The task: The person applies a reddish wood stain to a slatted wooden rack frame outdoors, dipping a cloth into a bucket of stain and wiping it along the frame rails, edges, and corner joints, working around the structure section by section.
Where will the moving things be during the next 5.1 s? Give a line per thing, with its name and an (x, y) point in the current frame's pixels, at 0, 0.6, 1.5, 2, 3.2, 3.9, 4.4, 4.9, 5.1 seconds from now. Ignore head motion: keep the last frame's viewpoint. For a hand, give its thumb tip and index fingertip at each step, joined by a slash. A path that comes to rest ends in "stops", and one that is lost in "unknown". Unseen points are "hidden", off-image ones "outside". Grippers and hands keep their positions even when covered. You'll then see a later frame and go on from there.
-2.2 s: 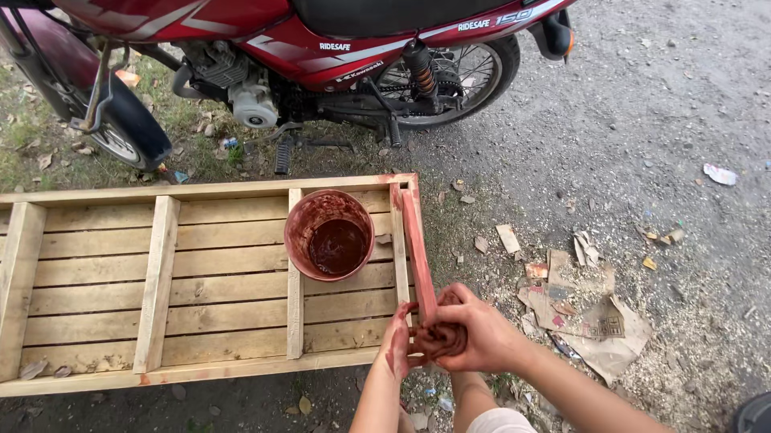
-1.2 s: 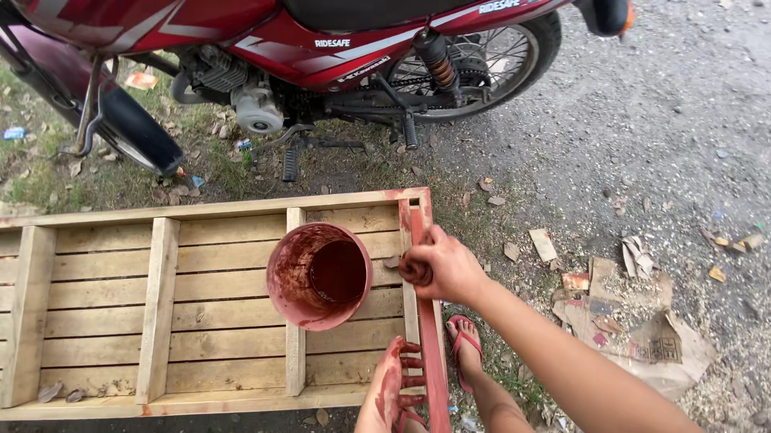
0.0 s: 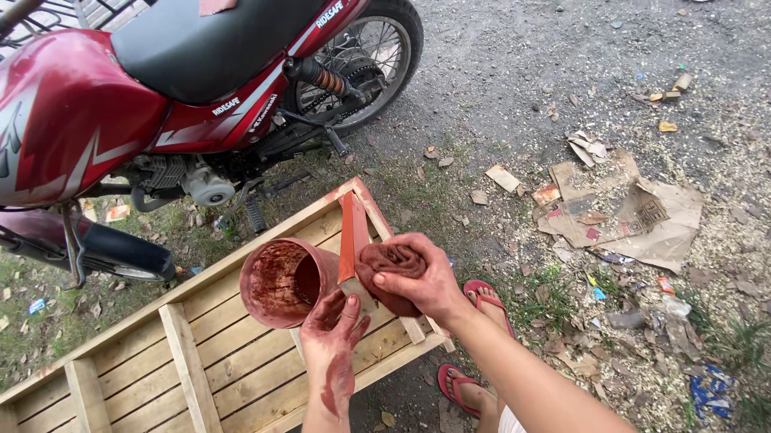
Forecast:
stain-soaked reddish cloth: (389, 271) (351, 213) (324, 175) (289, 132) (323, 159) (313, 128) (342, 164) (359, 185) (319, 141)
left hand: (351, 299)/(348, 289) (313, 251)/(300, 255) (270, 184)/(268, 202) (269, 180)/(264, 197) (257, 168)/(253, 184) (241, 95)/(246, 103) (312, 189)/(307, 189) (310, 200)/(302, 202) (300, 198)/(296, 197)
right hand: (380, 279)/(385, 249) (332, 219)/(348, 190) (305, 185)/(318, 155) (279, 143)/(289, 114) (301, 157)/(316, 137) (291, 114)/(303, 101) (325, 160)/(338, 146) (346, 184)/(357, 170) (311, 136)/(320, 127)

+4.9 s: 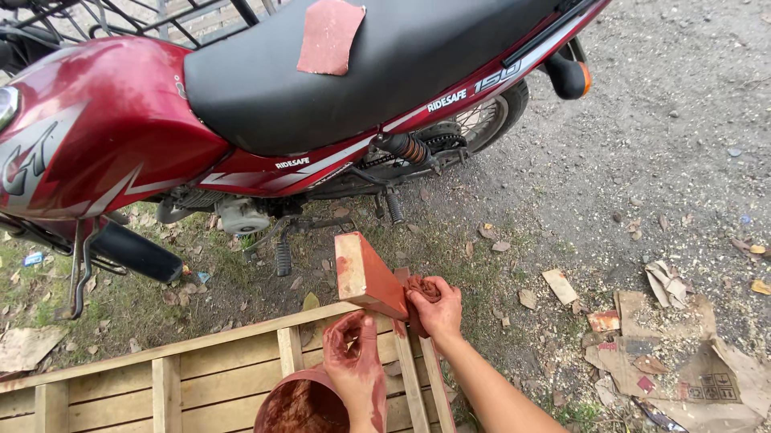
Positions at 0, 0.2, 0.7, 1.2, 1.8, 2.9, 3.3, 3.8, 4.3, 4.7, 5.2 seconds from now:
stain-soaked reddish cloth: (422, 295) (400, 259) (418, 280) (422, 293) (414, 235) (414, 293) (397, 268) (398, 312) (382, 250) (383, 243) (406, 283)
left hand: (368, 320)/(357, 316) (357, 317)/(351, 310) (365, 323)/(358, 316) (386, 327)/(382, 317) (356, 279)/(352, 263) (332, 281)/(332, 260) (346, 285)/(346, 263) (319, 282)/(320, 264) (329, 283)/(332, 266) (334, 290)/(337, 273) (362, 300)/(364, 286)
right hand: (407, 289)/(422, 274) (393, 254)/(404, 240) (403, 268)/(413, 258) (410, 280)/(420, 270) (397, 229)/(413, 210) (413, 313)/(393, 304) (384, 297)/(367, 288) (399, 325)/(381, 312) (374, 281)/(367, 279) (383, 270)/(373, 268) (401, 303)/(390, 300)

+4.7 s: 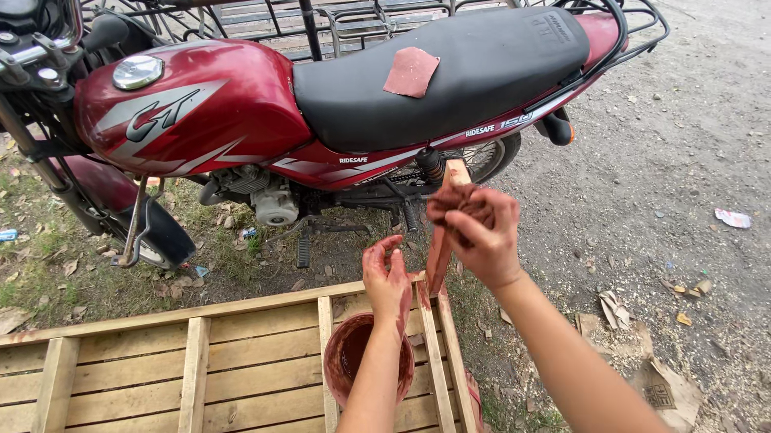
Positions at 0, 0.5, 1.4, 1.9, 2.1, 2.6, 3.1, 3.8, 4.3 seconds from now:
stain-soaked reddish cloth: (458, 208) (450, 255) (441, 285) (483, 190) (494, 142) (416, 228) (424, 177) (429, 177) (429, 208)
left hand: (399, 251)/(401, 240) (412, 268)/(414, 258) (408, 286)/(406, 276) (421, 252)/(419, 239) (428, 242)/(428, 228) (366, 230)/(406, 204) (439, 166)/(417, 155) (446, 172)/(429, 166) (442, 192)/(429, 183)
right hand: (451, 230)/(453, 222) (442, 273)/(439, 265) (440, 298)/(433, 283) (466, 211)/(475, 189) (471, 163)/(490, 138) (418, 256)/(396, 225) (511, 165)/(519, 131) (479, 204)/(462, 177) (464, 195)/(460, 176)

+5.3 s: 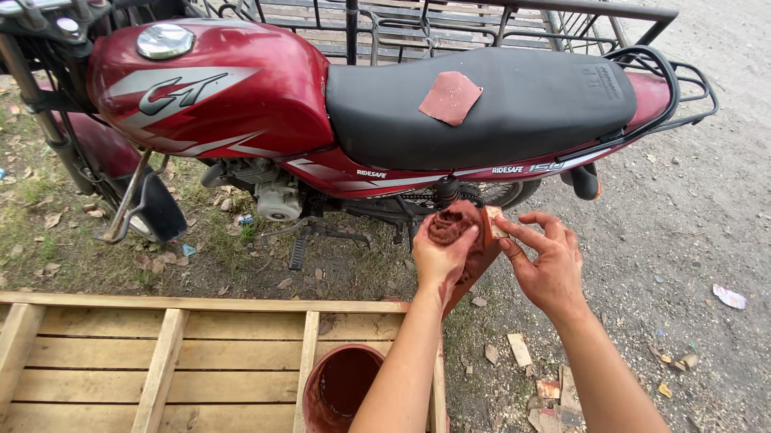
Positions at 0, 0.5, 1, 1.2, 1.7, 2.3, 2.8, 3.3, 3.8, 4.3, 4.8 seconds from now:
stain-soaked reddish cloth: (457, 229) (418, 284) (423, 282) (449, 228) (421, 251) (494, 170) (466, 199) (432, 175) (413, 197) (418, 200) (456, 174)
left hand: (474, 226)/(456, 217) (435, 279)/(409, 274) (442, 274)/(418, 272) (465, 226)/(442, 221) (443, 246)/(417, 240) (522, 153)/(484, 155) (443, 199)/(437, 197) (457, 243)/(430, 238) (439, 246)/(421, 255) (432, 252)/(411, 257) (427, 275)/(411, 272)
right hand: (499, 245)/(499, 222) (507, 247)/(506, 225) (499, 247)/(500, 227) (495, 245)/(497, 222) (476, 243)/(477, 219) (531, 187)/(527, 143) (460, 229)/(458, 182) (437, 200)/(431, 165) (427, 233)/(414, 197) (432, 230)/(419, 197) (457, 200)/(454, 168)

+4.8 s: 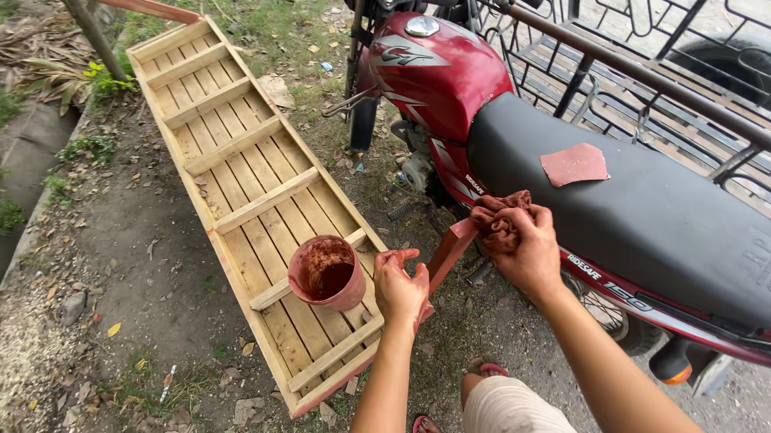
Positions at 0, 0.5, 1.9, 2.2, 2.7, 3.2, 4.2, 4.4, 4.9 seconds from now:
stain-soaked reddish cloth: (500, 220) (500, 203) (437, 238) (428, 261) (416, 312) (426, 326) (453, 270) (439, 310) (435, 315)
left hand: (420, 267)/(414, 256) (416, 241)/(410, 231) (379, 270)/(377, 259) (386, 301)/(383, 291) (387, 349)/(384, 339) (396, 340)/(392, 328) (428, 243)/(416, 230) (423, 266)/(394, 255) (405, 362)/(398, 355)
right hand: (486, 240)/(501, 213) (501, 232)/(483, 203) (446, 260)/(437, 260) (443, 280)/(435, 285) (425, 321)/(414, 324) (433, 335)/(418, 327) (451, 277)/(438, 254) (429, 319)/(427, 304) (433, 324)/(438, 304)

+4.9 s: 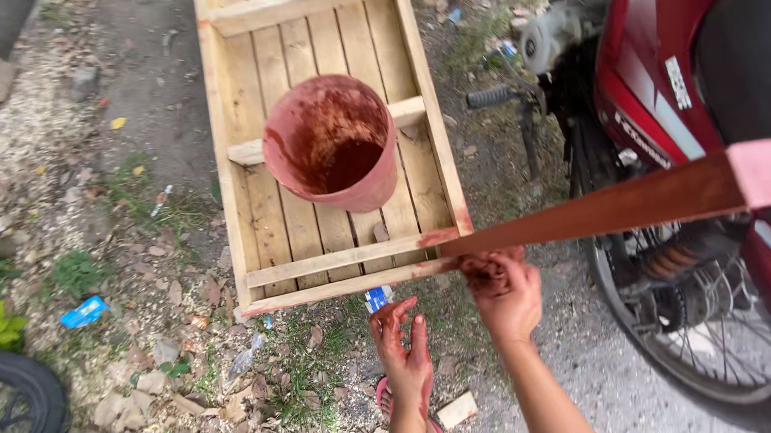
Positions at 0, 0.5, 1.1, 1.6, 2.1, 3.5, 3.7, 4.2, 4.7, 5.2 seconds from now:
stain-soaked reddish cloth: (485, 271) (447, 289) (455, 282) (479, 281) (481, 285) (525, 279) (491, 275) (342, 288) (414, 284) (264, 315)
left hand: (418, 318)/(412, 305) (380, 328)/(377, 317) (355, 325)/(347, 314) (403, 318)/(401, 305) (402, 320)/(398, 306) (419, 300)/(415, 290) (407, 302)/(402, 291) (288, 314)/(280, 303) (262, 311)/(254, 300) (229, 324)/(223, 315)
right hand: (477, 281)/(497, 258) (436, 298)/(436, 280) (450, 292)/(452, 273) (464, 288)/(469, 272) (476, 292)/(483, 272) (518, 291)/(533, 257) (473, 283)/(504, 253) (338, 302)/(338, 279) (410, 285)/(410, 266) (268, 326)/(264, 302)

